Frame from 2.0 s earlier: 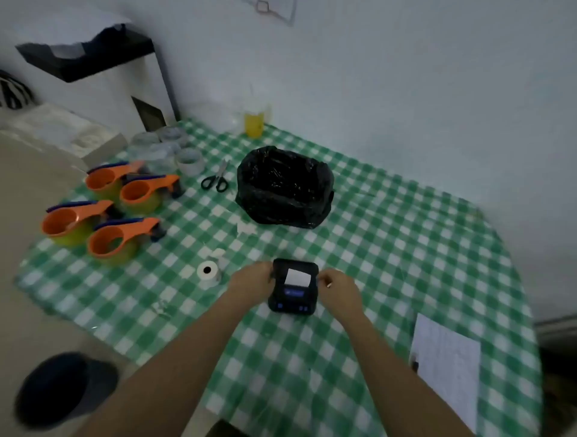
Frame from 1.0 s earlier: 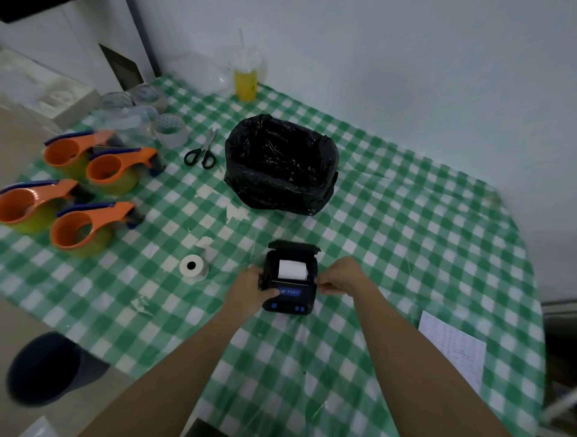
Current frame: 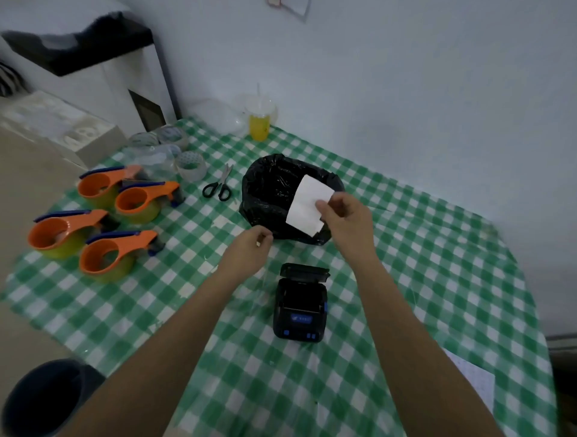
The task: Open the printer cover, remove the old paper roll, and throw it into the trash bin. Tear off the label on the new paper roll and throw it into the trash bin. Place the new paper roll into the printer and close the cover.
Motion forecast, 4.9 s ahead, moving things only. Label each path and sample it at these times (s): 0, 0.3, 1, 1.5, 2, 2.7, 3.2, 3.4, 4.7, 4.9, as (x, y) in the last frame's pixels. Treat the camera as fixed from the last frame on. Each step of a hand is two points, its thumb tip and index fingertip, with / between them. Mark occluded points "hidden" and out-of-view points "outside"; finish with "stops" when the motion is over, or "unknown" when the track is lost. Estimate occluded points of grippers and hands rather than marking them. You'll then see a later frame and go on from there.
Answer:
small used white paper roll: (309, 205) (293, 193) (283, 196) stops
full new white paper roll: (212, 294) (212, 294) (231, 279) (290, 278) (305, 277) (277, 234) (294, 249) (300, 252) (308, 260) (307, 274)
small red-bordered label: hidden hidden (241, 277) (294, 274) (313, 275) (308, 192) hidden hidden hidden hidden
left hand: (271, 233)/(271, 233) (245, 239)/(239, 231) (239, 287)/(231, 267) (288, 290)/(288, 260) (304, 287)/(305, 260) (278, 237)/(271, 223) (292, 254)/(293, 231) (294, 248)/(286, 228) (311, 263)/(317, 252) (310, 277)/(316, 271)
right hand: (318, 202)/(324, 212) (298, 202)/(302, 192) (267, 271)/(261, 267) (295, 278)/(293, 265) (318, 266)/(316, 267) (314, 182)/(315, 186) (294, 253)/(291, 236) (301, 254)/(300, 247) (326, 262)/(330, 260) (316, 276)/(312, 270)

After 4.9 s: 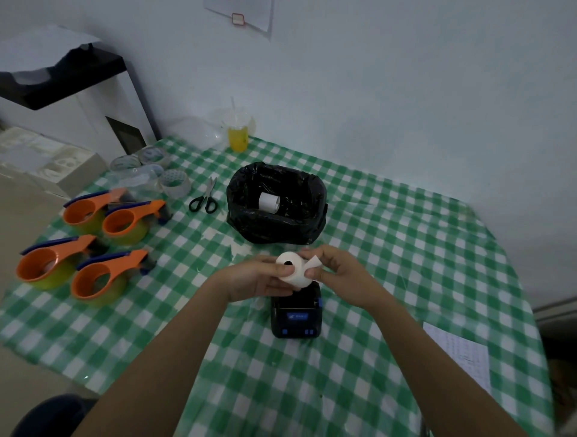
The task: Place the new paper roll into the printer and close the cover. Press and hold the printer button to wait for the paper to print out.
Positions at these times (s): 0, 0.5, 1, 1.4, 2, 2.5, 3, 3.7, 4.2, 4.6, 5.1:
full new white paper roll: (295, 269) (299, 287) (295, 296) (293, 302) hidden hidden hidden hidden hidden hidden hidden
left hand: (298, 272)/(305, 268) (274, 265)/(270, 274) (277, 274)/(284, 265) (275, 290)/(285, 277) (287, 324)/(286, 289) (286, 327)/(286, 291) (283, 330)/(272, 290) stops
right hand: (305, 272)/(300, 266) (310, 293)/(307, 289) (313, 328)/(304, 319) (306, 322)/(303, 314) (310, 318)/(307, 297) (315, 309)/(305, 290) (317, 324)/(321, 304) stops

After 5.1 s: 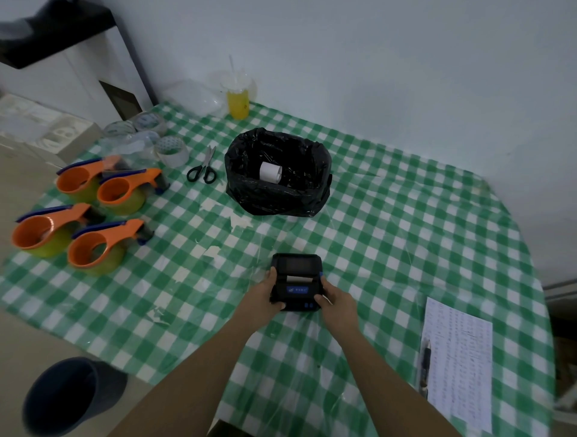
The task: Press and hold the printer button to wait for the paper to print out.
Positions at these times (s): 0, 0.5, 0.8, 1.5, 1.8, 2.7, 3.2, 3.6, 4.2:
right hand: (319, 296)/(323, 277) (319, 297)/(323, 277) (319, 297)/(322, 278) (318, 297)/(321, 278) (318, 297)/(322, 279) (318, 298)/(322, 277) (318, 306)/(315, 287) stops

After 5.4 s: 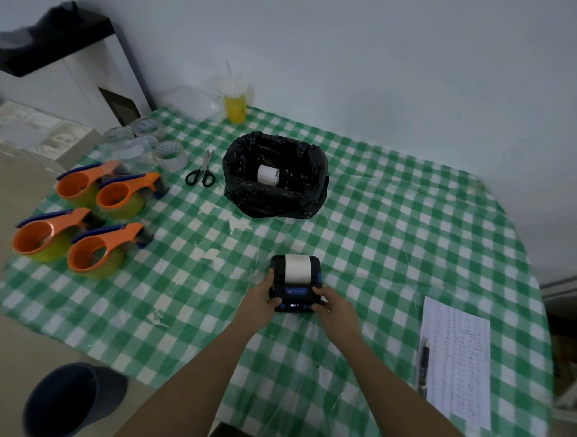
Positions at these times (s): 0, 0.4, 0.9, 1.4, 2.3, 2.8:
right hand: (316, 305)/(314, 290) (316, 305)/(314, 290) (313, 305)/(312, 289) (319, 293)/(321, 286) stops

